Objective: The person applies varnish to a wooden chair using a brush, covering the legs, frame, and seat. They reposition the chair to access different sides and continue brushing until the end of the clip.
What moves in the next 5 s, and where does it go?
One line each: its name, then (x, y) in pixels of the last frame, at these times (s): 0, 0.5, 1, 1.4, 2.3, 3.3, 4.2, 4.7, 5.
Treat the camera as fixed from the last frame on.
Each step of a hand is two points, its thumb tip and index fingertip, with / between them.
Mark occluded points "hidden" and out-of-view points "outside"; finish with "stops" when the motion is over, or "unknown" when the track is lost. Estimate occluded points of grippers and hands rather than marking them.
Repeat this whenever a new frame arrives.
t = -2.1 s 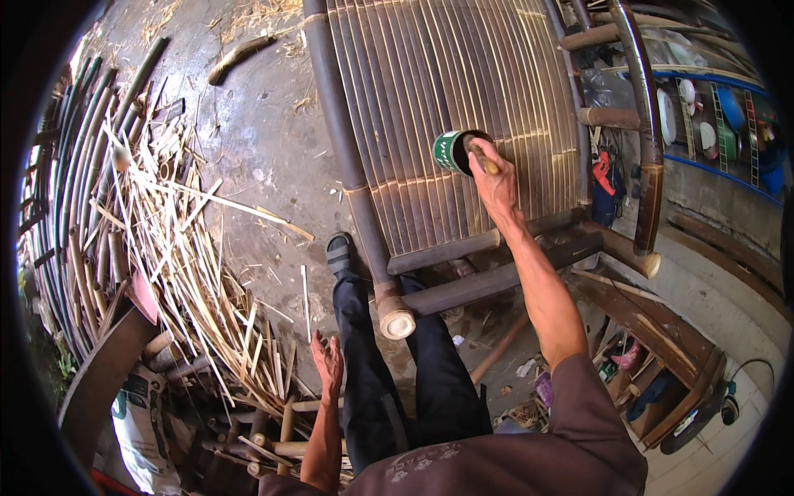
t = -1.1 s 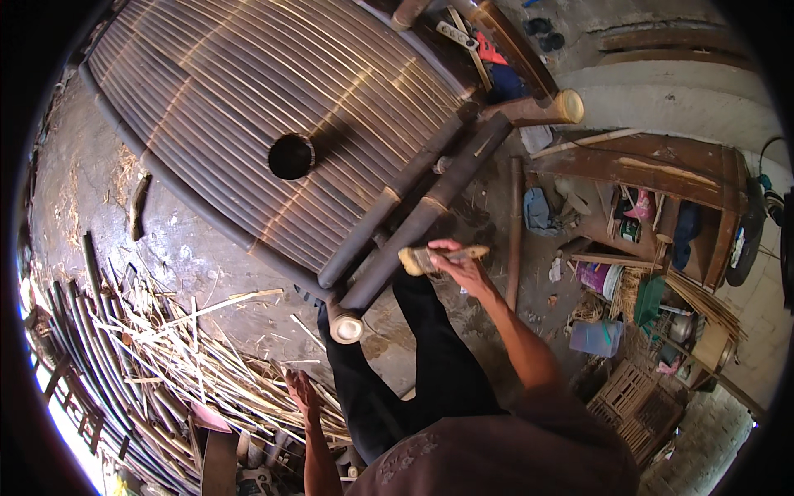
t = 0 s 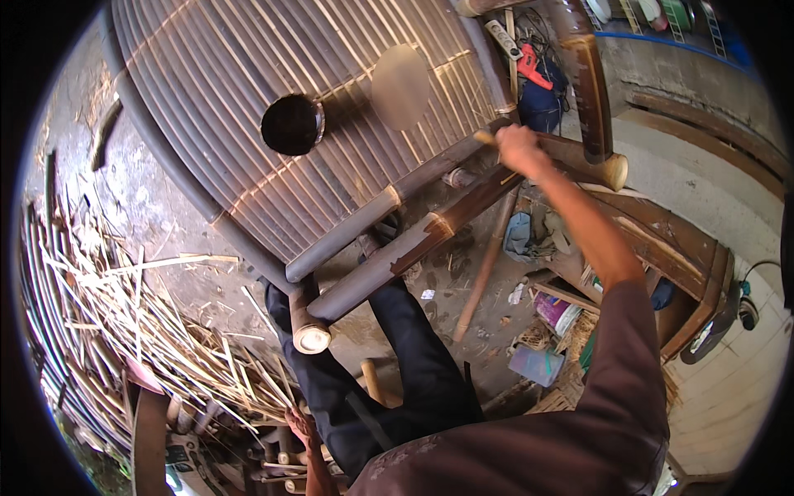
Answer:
wooden-handled paintbrush: (501, 143) (506, 135) (458, 170) (461, 179) (429, 192) (360, 242) (302, 277) (364, 314) (389, 302)
left hand: (296, 409)/(291, 405) (314, 415)/(311, 414) (317, 413)/(314, 412) (319, 407)/(317, 405) (326, 410)/(326, 407) (318, 408)/(321, 405) (301, 391)/(303, 385) (297, 388)/(299, 383) (285, 387)/(285, 381)
right hand: (501, 147)/(503, 142) (496, 156)/(495, 146) (461, 183)/(455, 174) (454, 187)/(457, 179) (435, 207)/(434, 194) (374, 249)/(366, 242) (304, 289)/(294, 282) (353, 316)/(346, 304) (388, 301)/(385, 293)

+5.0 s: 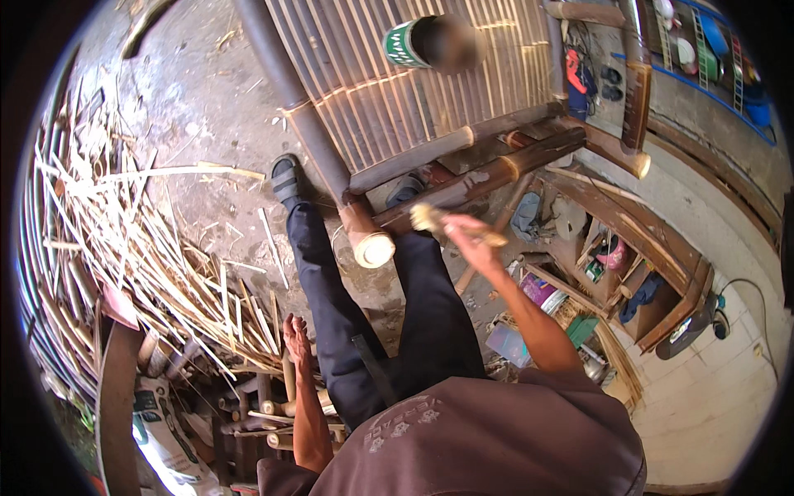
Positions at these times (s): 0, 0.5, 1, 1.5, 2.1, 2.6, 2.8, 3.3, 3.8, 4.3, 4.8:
wooden-handled paintbrush: (454, 227) (466, 166) (533, 170) (578, 137) (640, 170) (643, 179) (646, 184) (649, 181) (655, 175) (662, 188) (644, 191)
left hand: (295, 317)/(291, 313) (282, 300)/(274, 294) (285, 303)/(277, 299) (285, 307)/(277, 305) (290, 308)/(283, 304) (278, 301)/(275, 297) (280, 294)/(271, 287) (283, 272)/(273, 265) (287, 263)/(276, 255) (274, 266)/(265, 258) (283, 265)/(273, 256)
right hand: (455, 225)/(450, 218) (460, 165)/(458, 169) (527, 171)/(526, 165) (584, 133)/(582, 131) (635, 164)/(636, 157) (636, 177)/(639, 171) (643, 183)/(648, 178) (653, 174)/(650, 173) (650, 175)/(648, 171) (657, 176)/(656, 172) (643, 179)/(639, 180)

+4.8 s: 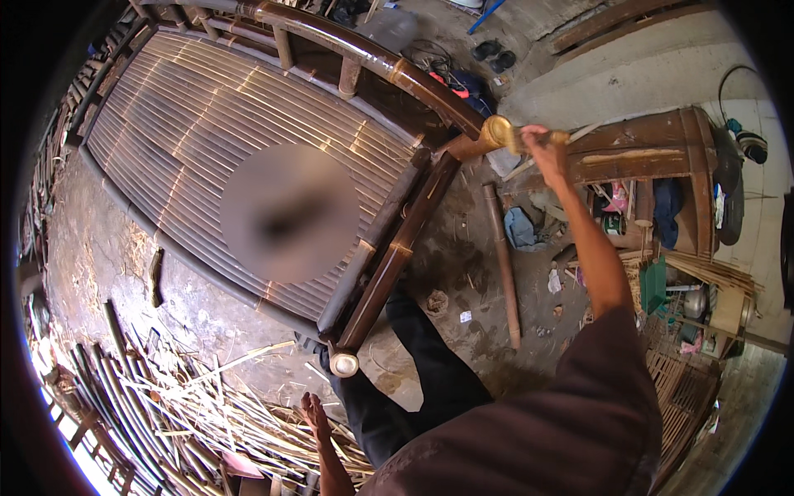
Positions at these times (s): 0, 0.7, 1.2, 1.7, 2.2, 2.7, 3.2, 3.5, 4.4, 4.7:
wooden-handled paintbrush: (533, 139) (453, 147) (383, 84) (390, 58) (426, 107) (458, 134) (479, 166) (465, 148) (428, 148) (438, 134)
left hand: (312, 396)/(309, 393) (318, 397)/(315, 395) (341, 414)/(341, 413) (373, 417)/(375, 417) (370, 415)/(372, 415) (377, 422)/(379, 421) (369, 417)/(372, 416) (368, 419)/(370, 417) (379, 433)/(380, 433) (372, 423)/(375, 423)
right hand: (518, 133)/(523, 134) (453, 151)/(446, 145) (379, 93)/(381, 89) (386, 62)/(392, 62) (432, 113)/(432, 111) (457, 142)/(461, 136) (479, 152)/(475, 149) (459, 152)/(455, 150) (438, 152)/(434, 147) (435, 136)/(438, 125)

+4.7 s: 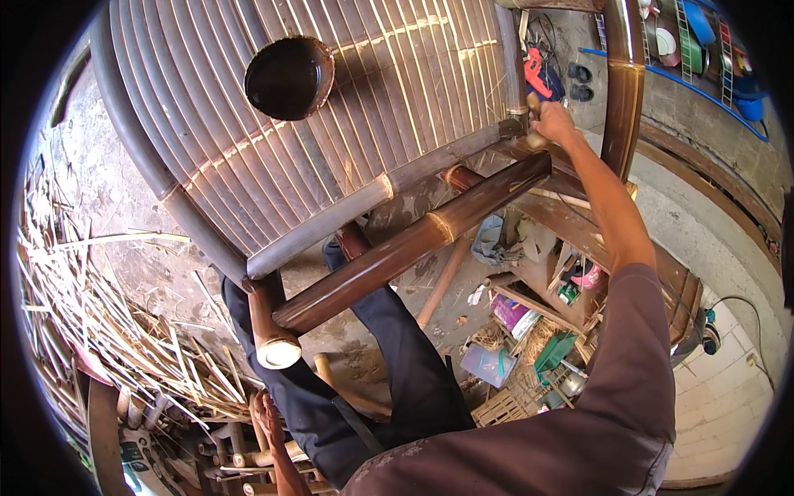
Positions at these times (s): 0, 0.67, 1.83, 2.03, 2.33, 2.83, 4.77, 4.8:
wooden-handled paintbrush: (536, 122) (507, 211) (352, 319) (312, 297) (324, 326) (549, 199) (487, 153) (487, 155)
left hand: (265, 396)/(264, 391) (252, 391)/(252, 386) (305, 403)/(297, 395) (316, 405)/(307, 394) (315, 398)/(304, 388) (245, 363)/(213, 366) (245, 398)/(194, 371) (244, 398)/(192, 373)
right hand: (533, 121)/(542, 113) (497, 221)/(497, 215) (347, 319)/(342, 314) (301, 303)/(296, 295) (316, 328)/(313, 320) (543, 195)/(540, 185) (487, 145)/(490, 142) (489, 145)/(493, 142)

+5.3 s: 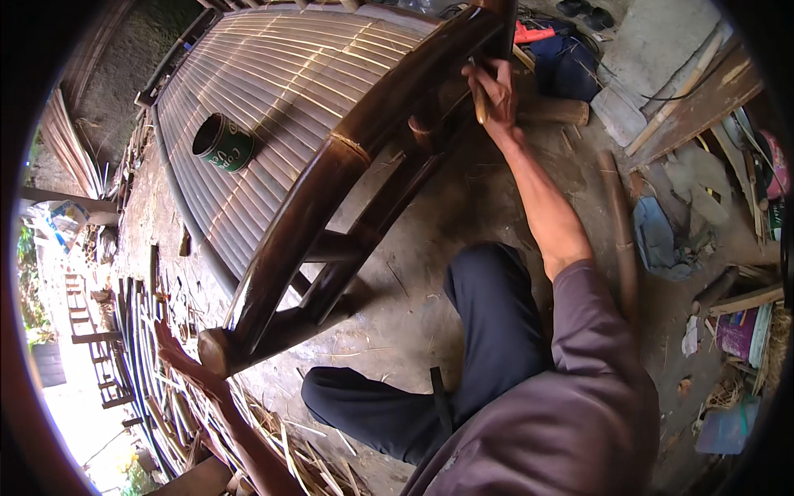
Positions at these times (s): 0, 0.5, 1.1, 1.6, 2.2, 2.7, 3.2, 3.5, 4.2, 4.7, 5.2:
wooden-handled paintbrush: (478, 89) (489, 108) (427, 156) (354, 266) (318, 303) (355, 277) (375, 290) (357, 278) (330, 318) (337, 322) (480, 68)
left hand: (166, 357)/(155, 324) (166, 341)/(162, 308) (167, 329)/(161, 299) (170, 324)/(161, 299) (170, 320)/(160, 294) (175, 321)/(160, 298) (168, 322)/(158, 295) (169, 327)/(160, 301) (167, 331)/(163, 299) (166, 339)/(161, 307) (171, 322)/(162, 292)
right hand: (472, 78)/(467, 74) (480, 110)/(478, 106) (417, 157)/(415, 141) (352, 276)/(342, 260) (316, 310)/(310, 302) (355, 281)/(345, 281) (373, 279)/(365, 284) (349, 280)/(346, 277) (318, 310)/(318, 299) (324, 314)/(313, 312) (465, 62)/(461, 55)

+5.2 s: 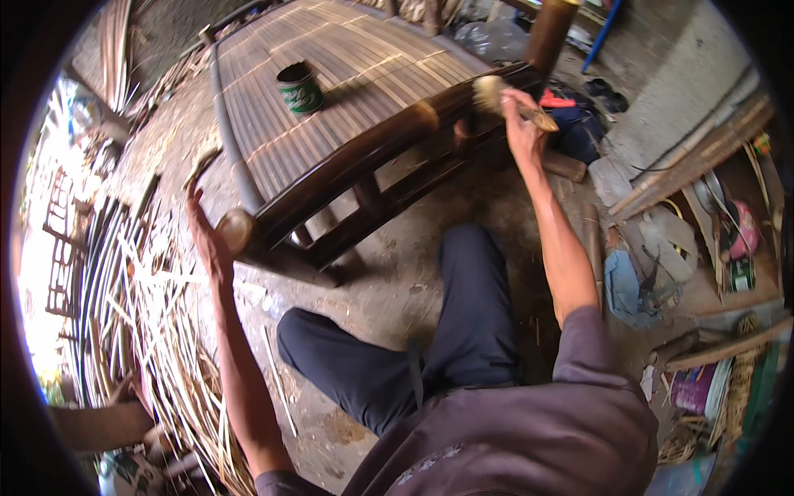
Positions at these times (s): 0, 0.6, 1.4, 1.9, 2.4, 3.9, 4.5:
wooden-handled paintbrush: (514, 104) (553, 83) (499, 151) (505, 139) (504, 188) (498, 145) (404, 180)
left hand: (194, 203)/(191, 181) (197, 204)/(194, 188) (200, 220)/(187, 196) (202, 223)/(193, 196) (189, 222)/(186, 200) (205, 228)/(183, 199) (211, 215)/(189, 190)
right hand: (506, 98)/(504, 94) (550, 83)/(548, 78) (494, 150)/(493, 143) (502, 138)/(500, 134) (501, 188)/(498, 181) (486, 144)/(485, 141) (401, 170)/(397, 164)

